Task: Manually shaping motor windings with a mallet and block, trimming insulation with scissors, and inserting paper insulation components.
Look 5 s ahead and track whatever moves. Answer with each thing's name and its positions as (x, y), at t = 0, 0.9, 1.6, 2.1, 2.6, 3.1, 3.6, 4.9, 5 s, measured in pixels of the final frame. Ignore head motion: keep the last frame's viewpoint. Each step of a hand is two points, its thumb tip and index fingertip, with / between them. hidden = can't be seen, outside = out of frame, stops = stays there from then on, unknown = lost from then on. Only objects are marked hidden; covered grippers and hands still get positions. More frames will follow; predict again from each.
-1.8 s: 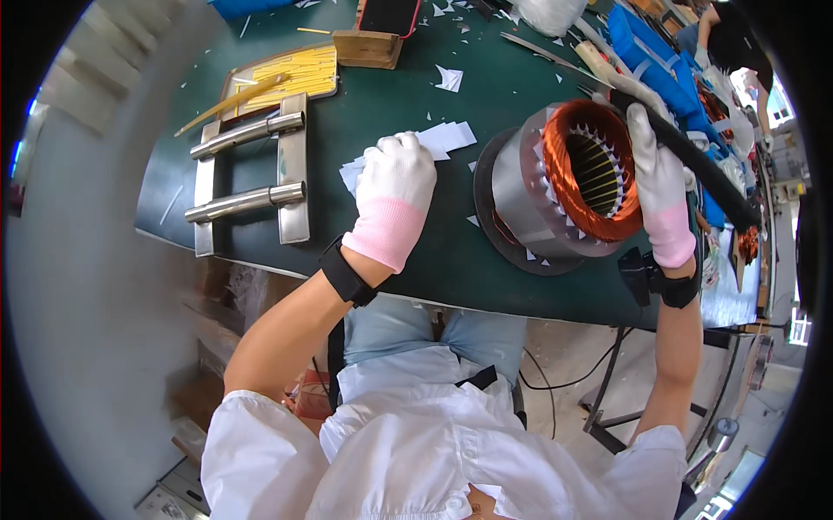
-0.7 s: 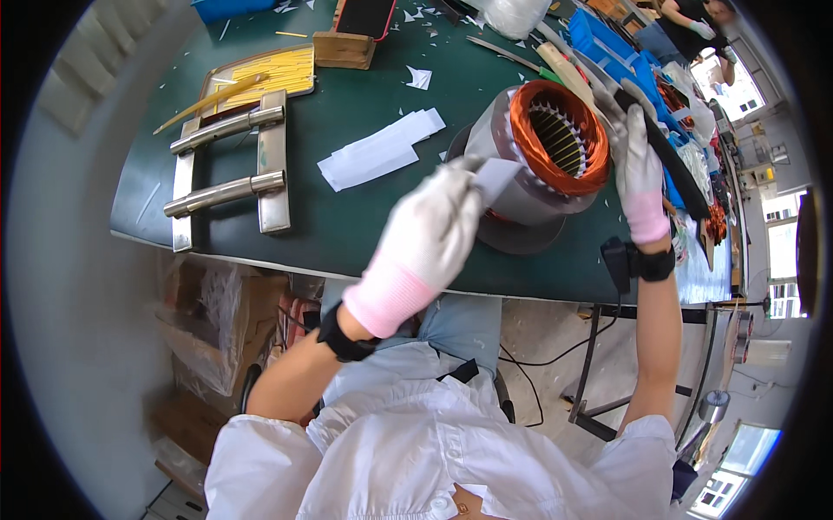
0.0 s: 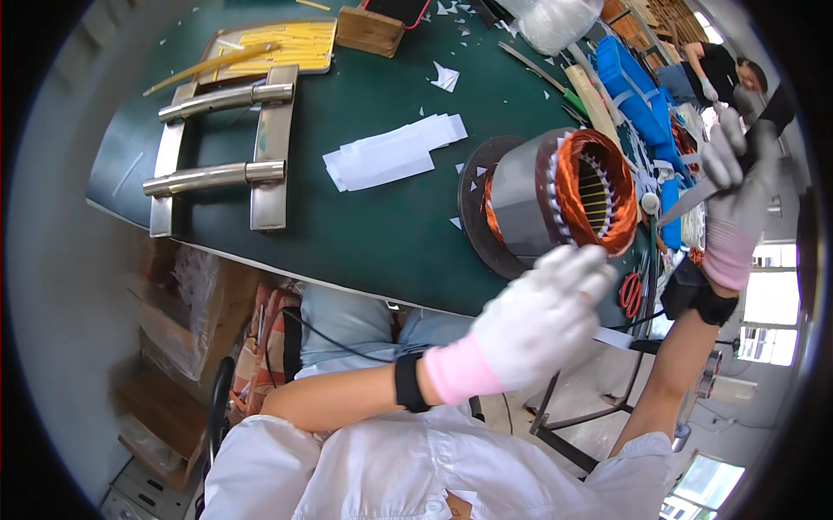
black-handled blade tool: (745, 159) (591, 16) (408, 262) (281, 354) hidden hidden hidden hidden hidden
white insulation paper strip: (609, 338) (657, 288) (210, 409) (309, 391) (359, 377) (387, 369) (386, 391) hidden hidden
left hand: (576, 328)/(587, 314) (622, 285)/(616, 276) (244, 389)/(204, 358) (415, 407)/(434, 402) (382, 353)/(398, 341) (384, 374)/(389, 364) (381, 391)/(393, 382) (383, 367)/(408, 359) (377, 335)/(402, 321)
right hand: (769, 141)/(737, 106) outside/(541, 0) (394, 291)/(369, 273) (321, 375)/(312, 363) (291, 381)/(285, 374) (297, 397)/(292, 398) unknown

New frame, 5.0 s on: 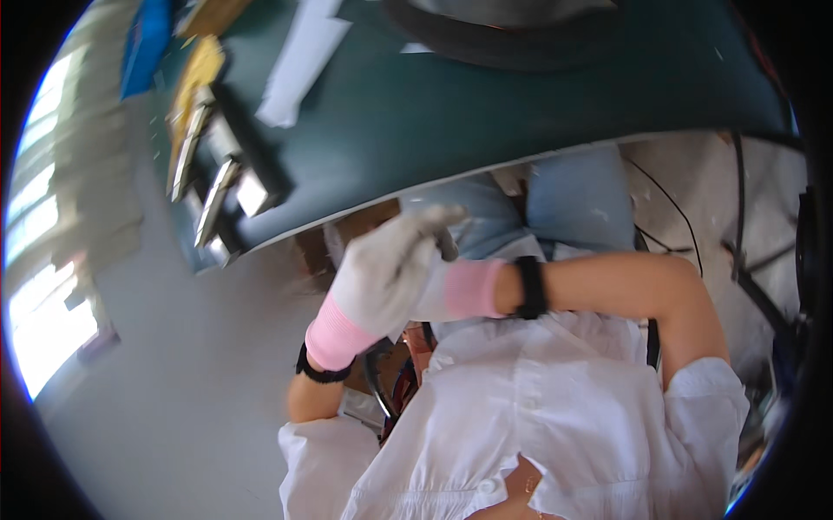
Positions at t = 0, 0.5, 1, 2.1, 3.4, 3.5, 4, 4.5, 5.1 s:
black-handled blade tool: hidden (600, 211) (521, 324) hidden hidden hidden hidden hidden hidden
white insulation paper strip: hidden hidden hidden (561, 88) (633, 82) (646, 88) (668, 97) (652, 89) (624, 75)
left hand: (419, 244)/(449, 211) (481, 132)/(492, 107) (588, 266)/(599, 246) (539, 112)/(535, 81) unknown
right hand: (414, 304)/(408, 303) (542, 242)/(531, 244) (524, 322)/(494, 302) unknown

